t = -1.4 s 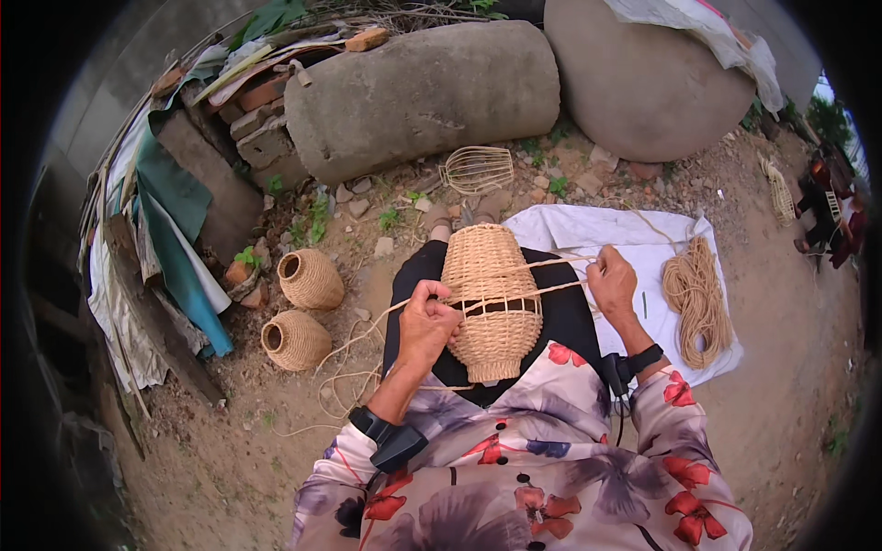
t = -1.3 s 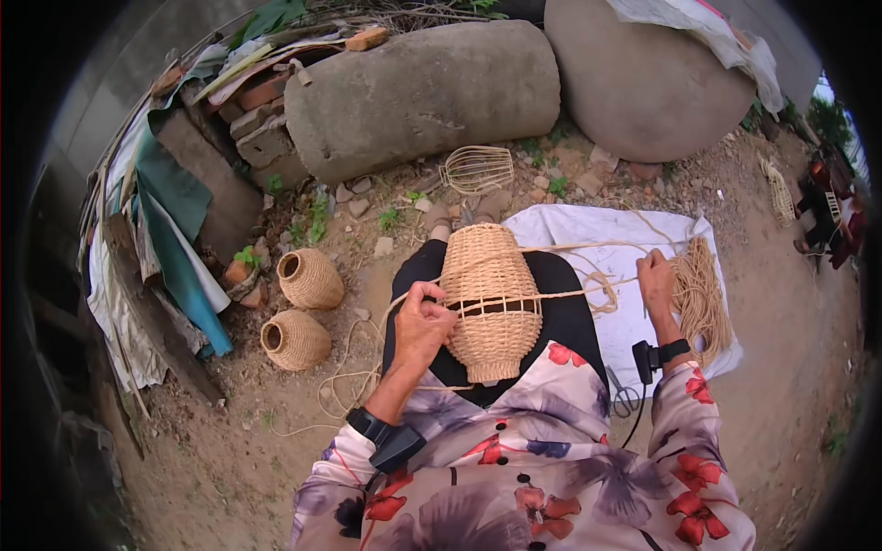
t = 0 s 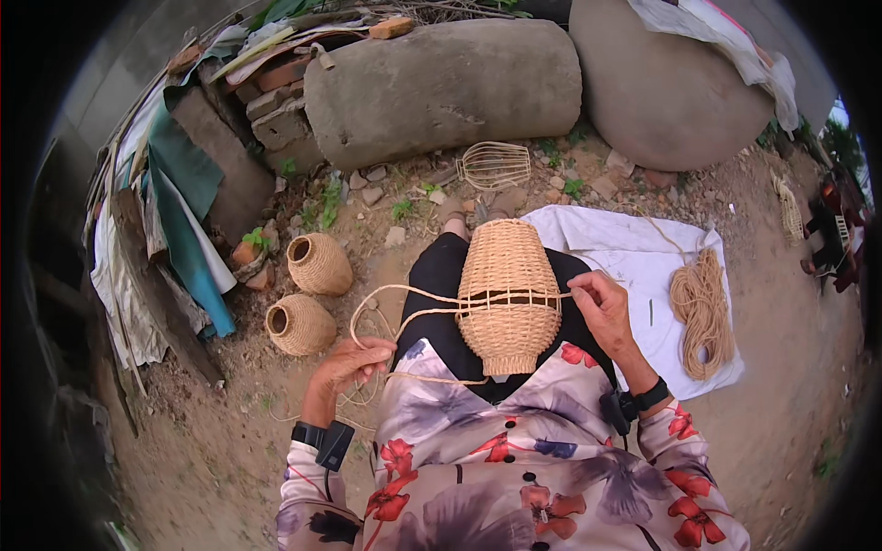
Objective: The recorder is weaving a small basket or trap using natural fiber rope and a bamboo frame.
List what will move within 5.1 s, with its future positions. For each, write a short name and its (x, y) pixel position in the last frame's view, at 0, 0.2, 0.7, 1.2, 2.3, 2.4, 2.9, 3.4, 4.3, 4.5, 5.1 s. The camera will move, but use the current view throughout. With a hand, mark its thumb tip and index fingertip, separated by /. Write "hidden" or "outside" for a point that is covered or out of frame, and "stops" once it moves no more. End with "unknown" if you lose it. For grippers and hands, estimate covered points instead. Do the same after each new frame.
fiber rope weaving strand: (407, 291) (411, 290) (430, 272) (423, 264) (481, 294) (475, 302) (455, 278) (456, 272) (486, 276) (487, 284) (420, 312)
left hand: (373, 341)/(382, 338) (441, 329)/(444, 316) (488, 307)/(494, 307) (385, 268)/(380, 266) (477, 348)/(478, 344) (478, 345)/(481, 341) (470, 288)/(467, 287) (450, 293)/(448, 263) (488, 304)/(475, 282) (469, 299)/(467, 279) (350, 320)/(347, 328)
right hand: (572, 296)/(571, 291) (552, 257)/(551, 249) (553, 273)/(551, 261) (544, 223)/(540, 189) (510, 296)/(504, 282) (499, 303)/(493, 288) (507, 295)/(502, 286) (509, 293)/(510, 285) (535, 299)/(540, 297) (519, 296)/(527, 282) (527, 297)/(532, 285)

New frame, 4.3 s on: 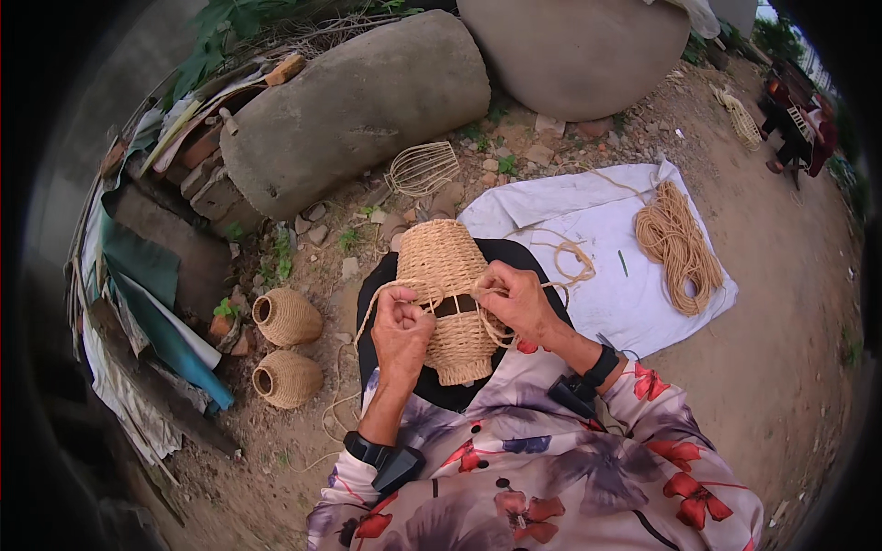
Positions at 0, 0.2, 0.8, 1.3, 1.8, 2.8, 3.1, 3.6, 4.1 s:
fiber rope weaving strand: (420, 289) (424, 297) (376, 339) (341, 396) (340, 403) (397, 352) (374, 329) (380, 303) (384, 308)
left hand: (430, 316)/(411, 298) (413, 315)/(404, 297) (322, 362)/(322, 369) (624, 40)/outside (622, 56)/(616, 1) (393, 363)/(418, 364) (404, 317)/(411, 314) (411, 319)/(388, 292) (401, 319)/(375, 295)
right hand: (475, 298)/(482, 293) (458, 300)/(462, 283) (468, 298)/(470, 284) (477, 294)/(479, 280) (480, 298)/(480, 285) (478, 296)/(478, 282) (478, 296)/(478, 283) (462, 302)/(464, 286) (470, 303)/(469, 287)

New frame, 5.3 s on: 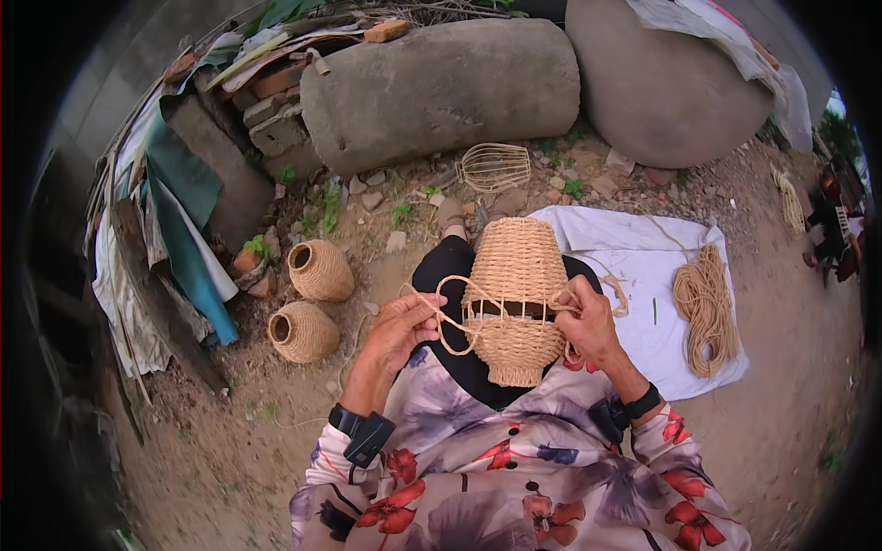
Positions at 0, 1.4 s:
fiber rope weaving strand: (448, 314) (418, 317)
left hand: (432, 302)/(439, 301) (393, 312)/(378, 301)

